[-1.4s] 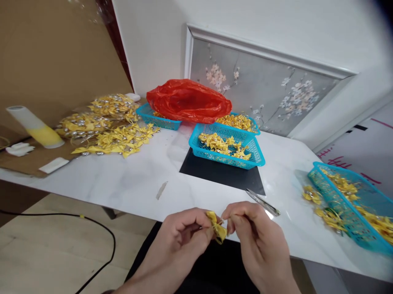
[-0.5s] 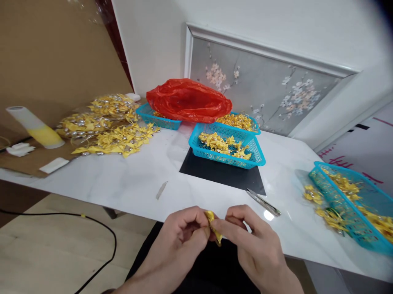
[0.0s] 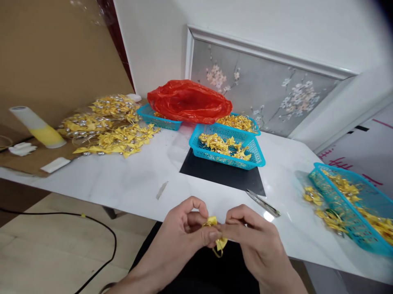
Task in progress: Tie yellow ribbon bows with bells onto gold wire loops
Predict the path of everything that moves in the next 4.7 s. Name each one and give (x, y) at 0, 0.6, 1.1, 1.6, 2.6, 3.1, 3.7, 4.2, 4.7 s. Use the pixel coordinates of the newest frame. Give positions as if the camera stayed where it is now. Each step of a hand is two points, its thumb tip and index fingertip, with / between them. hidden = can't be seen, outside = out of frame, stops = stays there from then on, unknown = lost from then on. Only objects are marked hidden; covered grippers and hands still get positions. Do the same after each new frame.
yellow ribbon bow with gold loop: (217, 233) (221, 231) (221, 229) (229, 249) (221, 217) (218, 225) (218, 220) (217, 222) (222, 229)
needle with yellow thread: (236, 223) (235, 225) (239, 223) (251, 220) hidden hidden hidden hidden hidden
left hand: (223, 226)/(206, 221) (227, 230)/(215, 221) (226, 228)/(215, 222) (228, 250)/(231, 236) (230, 232)/(231, 241) (222, 222)/(216, 231) (219, 215)/(214, 226) (216, 217)/(213, 228) (221, 222)/(218, 234)
right hand: (231, 227)/(213, 235) (244, 211)/(246, 196) (251, 204)/(254, 188) (260, 196)/(260, 180) unknown

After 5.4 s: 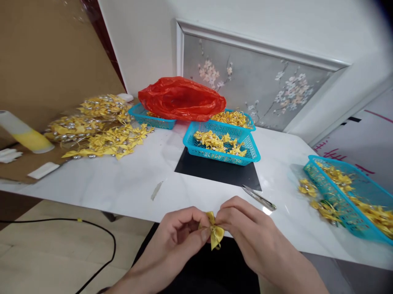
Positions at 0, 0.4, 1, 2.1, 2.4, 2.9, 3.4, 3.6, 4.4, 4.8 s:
yellow ribbon bow with gold loop: (214, 231) (214, 231) (217, 233) (213, 225) (213, 231) (212, 231) (212, 234) (212, 235) (210, 229) (201, 220)
left hand: (213, 225)/(207, 239) (213, 227)/(209, 238) (216, 230)/(213, 242) (218, 232)/(219, 245) (215, 230)/(209, 243) (211, 228)/(200, 246) (211, 228)/(203, 244) (213, 230)/(204, 245) (217, 225)/(214, 241) (216, 225)/(217, 239)
right hand: (232, 220)/(214, 227) (238, 224)/(215, 225) (242, 226)/(219, 233) unknown

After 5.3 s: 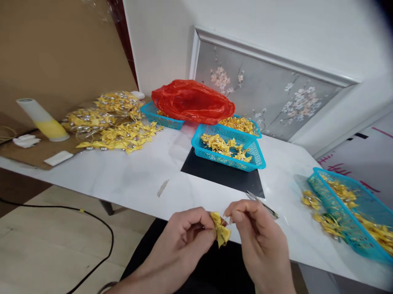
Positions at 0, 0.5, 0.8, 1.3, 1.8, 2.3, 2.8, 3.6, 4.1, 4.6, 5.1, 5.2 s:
yellow ribbon bow with gold loop: (220, 229) (219, 224) (218, 226) (218, 225) (222, 228) (218, 228) (223, 233) (216, 238) (208, 239) (212, 245) (214, 249) (216, 252)
metal thread snips: (263, 205) (263, 205) (263, 205) (263, 205) (262, 204) (262, 203) (261, 202) (237, 224) (229, 228) (225, 219) (227, 244) (228, 244)
needle with yellow thread: (228, 217) (229, 222) (230, 223) (233, 224) (235, 226) (241, 221) hidden hidden hidden hidden hidden hidden
left hand: (218, 229)/(212, 245) (218, 226)/(214, 240) (218, 225)/(210, 238) (226, 224)/(213, 214) (226, 227)/(219, 221) (221, 226)/(216, 222) (227, 232)/(231, 228) (227, 230)/(223, 228) (220, 233)/(218, 227) (220, 241)/(219, 237) (215, 253)/(227, 234) (217, 255)/(232, 243)
right hand: (238, 209)/(232, 217) (237, 217)/(227, 223) (234, 224)/(216, 229) (232, 218)/(225, 203) (240, 212)/(237, 195) (246, 202)/(245, 185) (262, 204)/(261, 199) (221, 227)/(226, 241) (218, 241)/(218, 256) (230, 219)/(220, 219) (240, 247)/(227, 251) (239, 246)/(228, 250)

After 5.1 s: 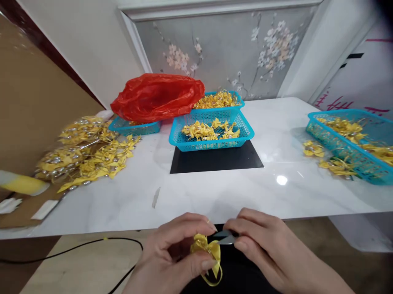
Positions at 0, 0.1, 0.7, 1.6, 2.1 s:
yellow ribbon bow with gold loop: (208, 253) (210, 255) (213, 257) (207, 244) (210, 236)
metal thread snips: (226, 237) (228, 237) (223, 244) (236, 214) (232, 217)
left hand: (212, 254)/(216, 234) (215, 256)/(223, 241) (220, 257)/(230, 251) (211, 241)/(216, 223) (216, 235)/(219, 213)
right hand: (238, 238)/(228, 244) (236, 237)/(229, 242) (229, 241)/(226, 251) (239, 212)/(228, 214) (237, 212)/(232, 223)

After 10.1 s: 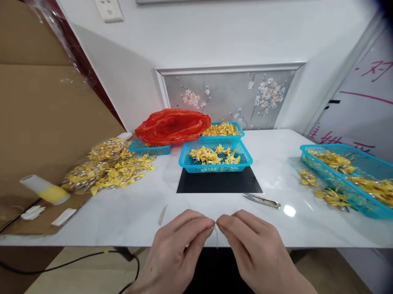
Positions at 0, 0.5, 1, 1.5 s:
needle with yellow thread: (216, 228) (208, 224) (164, 246) outside
left hand: (206, 226)/(218, 230) (194, 227)/(204, 231) (160, 277)/(144, 230) outside
right hand: (229, 225)/(216, 231) (224, 229)/(212, 233) (167, 254)/(170, 259) outside

